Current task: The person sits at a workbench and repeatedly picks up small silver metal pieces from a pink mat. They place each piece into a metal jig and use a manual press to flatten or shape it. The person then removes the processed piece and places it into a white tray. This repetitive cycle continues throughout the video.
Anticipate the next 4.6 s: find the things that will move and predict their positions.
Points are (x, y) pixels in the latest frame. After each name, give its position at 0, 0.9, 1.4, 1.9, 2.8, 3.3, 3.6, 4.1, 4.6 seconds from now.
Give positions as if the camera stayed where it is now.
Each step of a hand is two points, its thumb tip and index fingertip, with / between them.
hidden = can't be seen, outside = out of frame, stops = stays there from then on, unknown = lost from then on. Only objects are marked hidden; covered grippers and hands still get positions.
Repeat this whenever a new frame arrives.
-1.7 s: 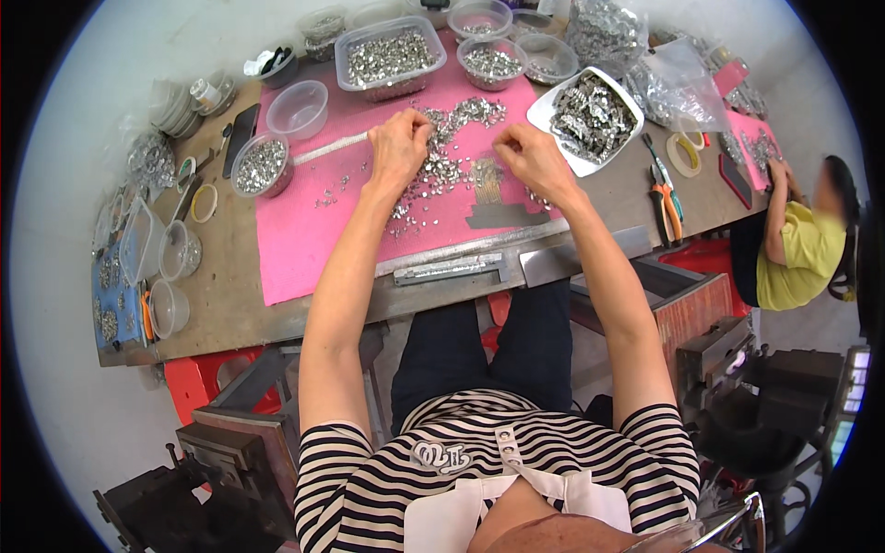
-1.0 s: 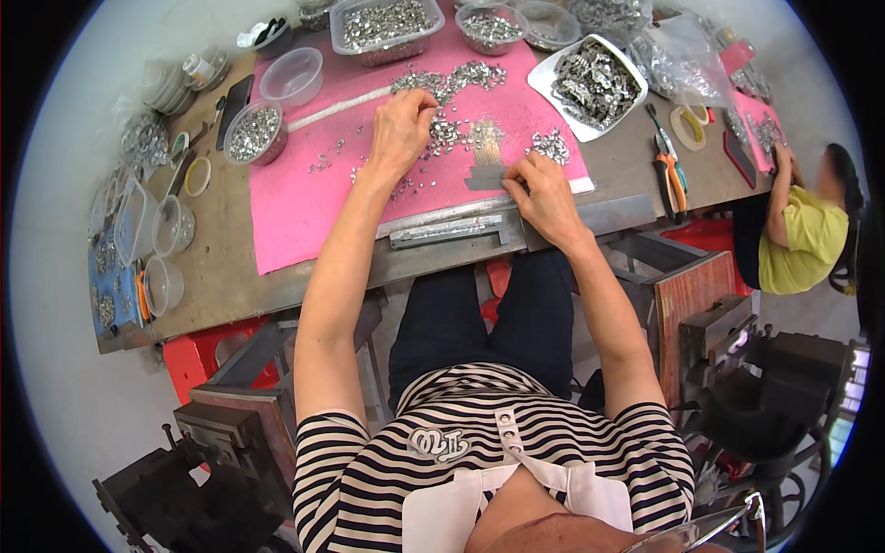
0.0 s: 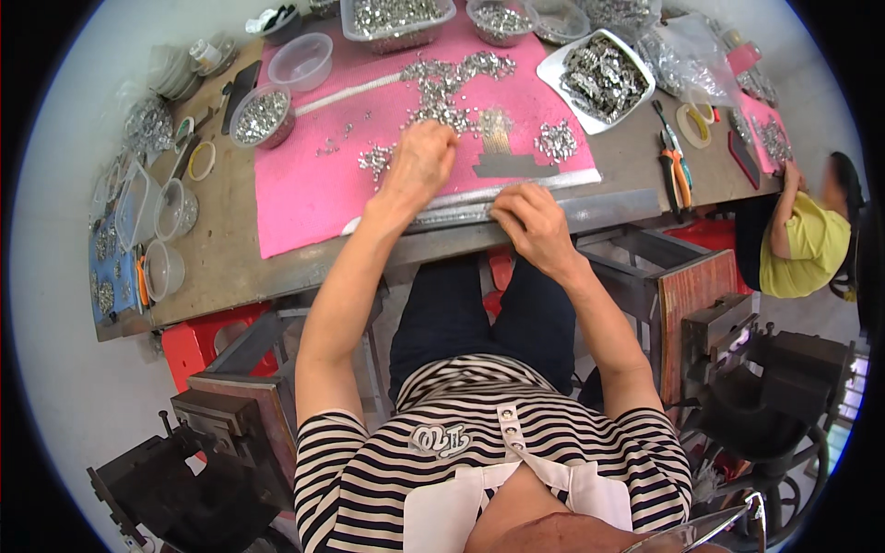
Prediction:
small silver metal piece: (455, 140) (463, 169) (462, 168) (477, 195) (494, 216) hidden hidden hidden hidden
left hand: (450, 146)/(453, 140) (462, 171)/(458, 168) (460, 170)/(457, 168) (470, 195)/(469, 192) (481, 220)/(481, 214) (450, 100)/(444, 95) (449, 98)/(444, 92) (453, 85)/(447, 81) (457, 89)/(450, 87)
right hand: (495, 214)/(500, 210) (470, 111)/(468, 110) (471, 112)/(468, 108) (466, 111)/(468, 107) (502, 177)/(505, 174) (507, 175)/(504, 171) (501, 177)/(499, 173) (510, 181)/(515, 178) (508, 177)/(512, 175)

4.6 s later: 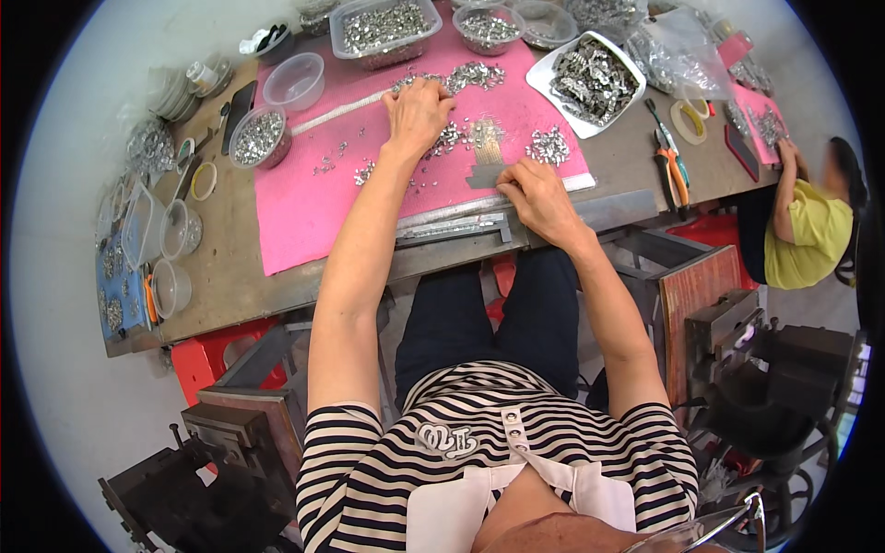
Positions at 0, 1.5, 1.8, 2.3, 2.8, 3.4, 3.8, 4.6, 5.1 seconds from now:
small silver metal piece: (452, 100) (461, 195) (460, 193) (465, 220) (469, 220) hidden hidden hidden hidden
thin metal pin: hidden hidden (504, 156) (500, 173) (500, 206) (487, 217) (483, 216) hidden hidden
left hand: (448, 101)/(441, 99) (457, 197)/(454, 195) (454, 197)/(453, 194) (461, 223)/(460, 221) (464, 221)/(461, 219) (467, 235)/(459, 207) (466, 234)/(460, 205) (490, 164)/(493, 155) (487, 154)/(485, 149)
right hand: (501, 187)/(505, 184) (517, 197)/(516, 192) (507, 160)/(509, 154) (501, 178)/(505, 176) (504, 205)/(508, 206) (490, 220)/(494, 216) (486, 218)/(491, 215) (519, 199)/(517, 187) (513, 155)/(509, 149)

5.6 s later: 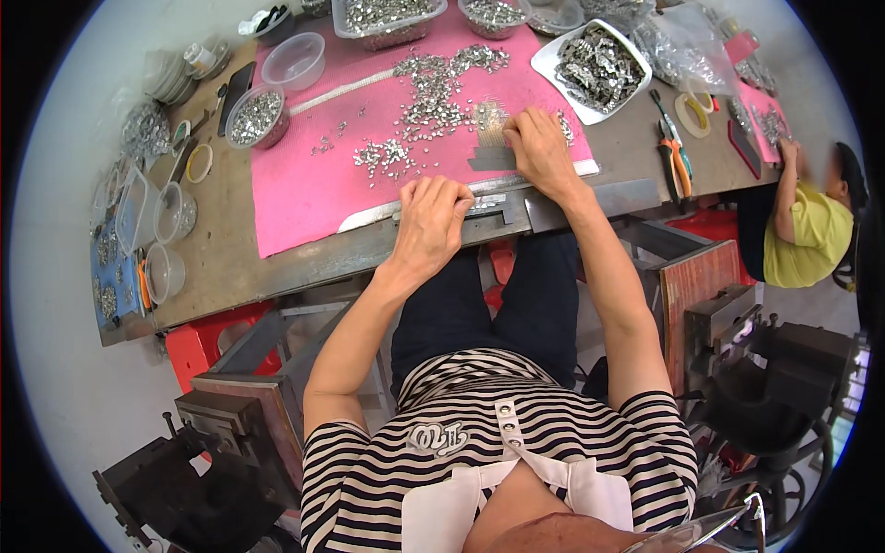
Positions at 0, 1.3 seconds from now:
right hand: (507, 131)/(511, 127) (486, 202)/(489, 199)

